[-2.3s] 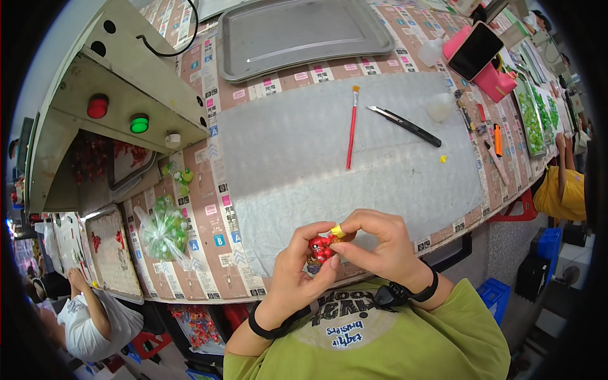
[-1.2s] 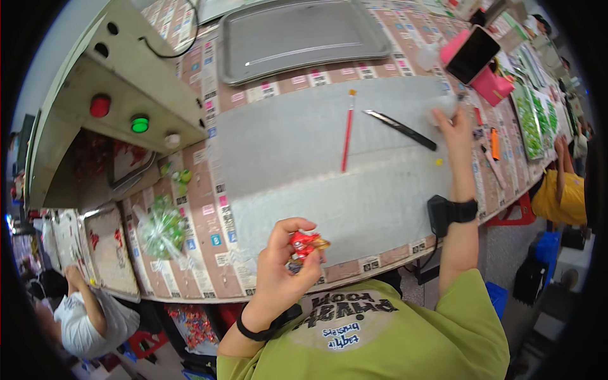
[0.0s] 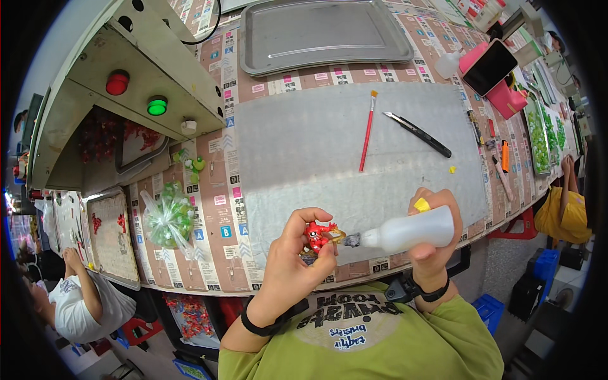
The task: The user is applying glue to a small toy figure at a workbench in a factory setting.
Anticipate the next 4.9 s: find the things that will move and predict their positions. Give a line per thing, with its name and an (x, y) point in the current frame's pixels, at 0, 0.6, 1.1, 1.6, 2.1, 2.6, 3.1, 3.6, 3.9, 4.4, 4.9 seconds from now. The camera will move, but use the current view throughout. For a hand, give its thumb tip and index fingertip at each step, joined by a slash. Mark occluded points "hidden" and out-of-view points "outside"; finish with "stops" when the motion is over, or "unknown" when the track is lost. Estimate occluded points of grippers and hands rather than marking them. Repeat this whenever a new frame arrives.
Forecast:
red toy figure on translucent base: (319, 237) (320, 238) (320, 237) (318, 237) (307, 234) (321, 231) (324, 233) (330, 236) (338, 245) (341, 255) (350, 271)
translucent white glue bottle: (409, 232) (396, 235) (395, 235) (392, 234) (505, 147) (468, 132) stops
left hand: (326, 247)/(323, 219) (332, 247)/(325, 219) (333, 246)/(326, 219) (331, 247)/(324, 220) (321, 242)/(306, 209) (306, 230)/(314, 194) (307, 223)/(314, 188) (317, 241)/(322, 222) (323, 252)/(324, 235) (328, 259)/(328, 247) (336, 265)/(340, 259)
right hand: (404, 261)/(421, 205) (380, 262)/(410, 214) (379, 262)/(407, 215) (376, 260)/(404, 213) (504, 154)/(506, 136) (466, 133)/(477, 123) (332, 250)/(337, 224) (344, 245)/(344, 231) (355, 241)/(345, 236) (351, 253)/(354, 251) (359, 271)/(357, 263)

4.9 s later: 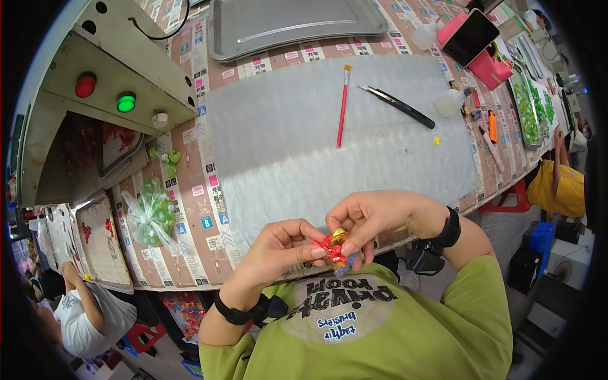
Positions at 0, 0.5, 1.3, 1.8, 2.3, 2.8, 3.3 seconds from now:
red toy figure on translucent base: (335, 253) (339, 261) (343, 263) (343, 263) (334, 253) stops
left hand: (320, 248)/(324, 241) (324, 260)/(329, 251) (330, 263)/(334, 256) (332, 263)/(335, 256) (325, 252)/(327, 247) stops
right hand: (344, 253)/(342, 244) (347, 263)/(342, 251) (346, 265)/(351, 253) (346, 262)/(351, 251) (338, 251)/(343, 240) stops

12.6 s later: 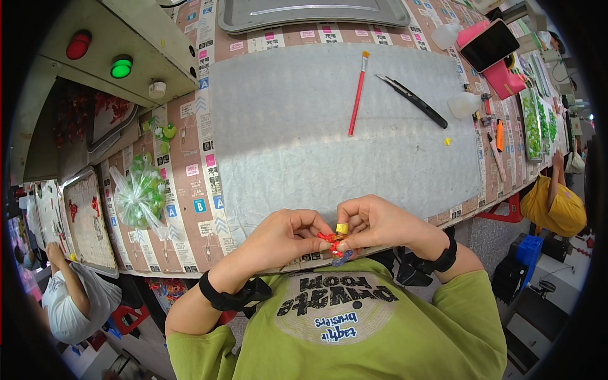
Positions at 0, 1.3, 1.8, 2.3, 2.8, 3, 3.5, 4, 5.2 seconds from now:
red toy figure on translucent base: (335, 247) (335, 247) (336, 246) (334, 246) (317, 241) (315, 238) (308, 240) (333, 243) (334, 244)
left hand: (327, 245)/(328, 239) (324, 246)/(328, 239) (327, 243)/(329, 238) (325, 244)/(327, 239) (311, 245)/(309, 236) (313, 241)/(315, 234) (307, 243)/(302, 233) (324, 241)/(327, 235) (327, 242)/(328, 236)
right hand: (341, 249)/(345, 236) (341, 248)/(345, 236) (341, 246)/(344, 235) (340, 246)/(338, 237) (330, 247)/(325, 238) (329, 244)/(324, 233) (322, 247)/(318, 237) (340, 243)/(339, 235) (341, 242)/(335, 234)

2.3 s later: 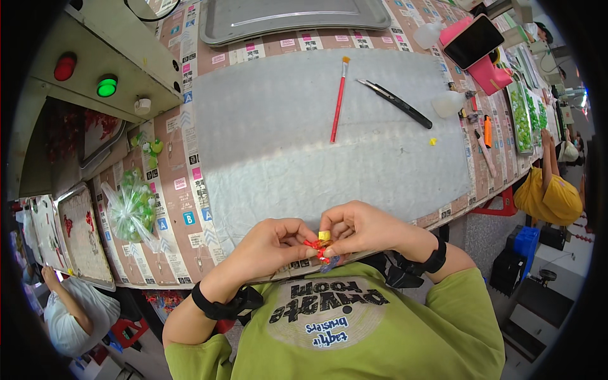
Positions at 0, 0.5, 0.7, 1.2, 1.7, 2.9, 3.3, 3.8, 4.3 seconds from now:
red toy figure on translucent base: (322, 252) (306, 248) (304, 245) (297, 247) (321, 249) stops
left hand: (314, 250)/(316, 246) (300, 252)/(297, 243) (302, 248)/(304, 241) (296, 250)/(290, 241) (312, 248)/(315, 241) stops
right hand: (328, 252)/(326, 243) (318, 253)/(313, 245) (317, 250)/(312, 240) (310, 254)/(306, 243) (328, 249)/(327, 241) (329, 248)/(323, 240) unknown

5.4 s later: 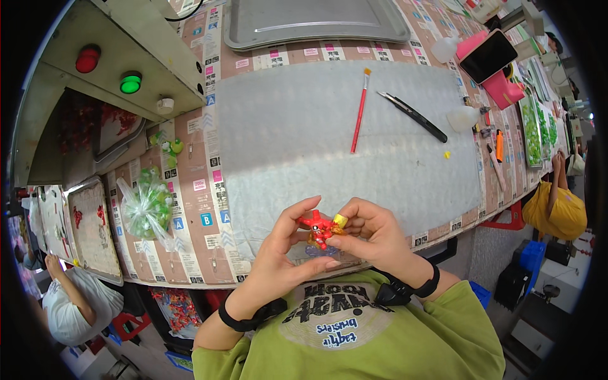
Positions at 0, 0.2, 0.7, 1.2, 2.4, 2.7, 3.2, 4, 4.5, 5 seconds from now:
left hand: (335, 264)/(317, 199) (332, 263)/(315, 200) (330, 257)/(312, 201) (331, 259)/(298, 208) (319, 245)/(299, 200) (333, 261)/(303, 196) (329, 257)/(311, 207) (333, 259)/(304, 209) (334, 258)/(307, 206) (327, 253)/(297, 198)
right hand: (332, 241)/(334, 228) (332, 241)/(332, 227) (332, 235)/(335, 213) (335, 228)/(334, 218) (326, 234)/(325, 216) (340, 235)/(340, 222) (334, 239)/(341, 219) (337, 231)/(339, 221) (341, 227)/(332, 205) (376, 114)/(381, 93)

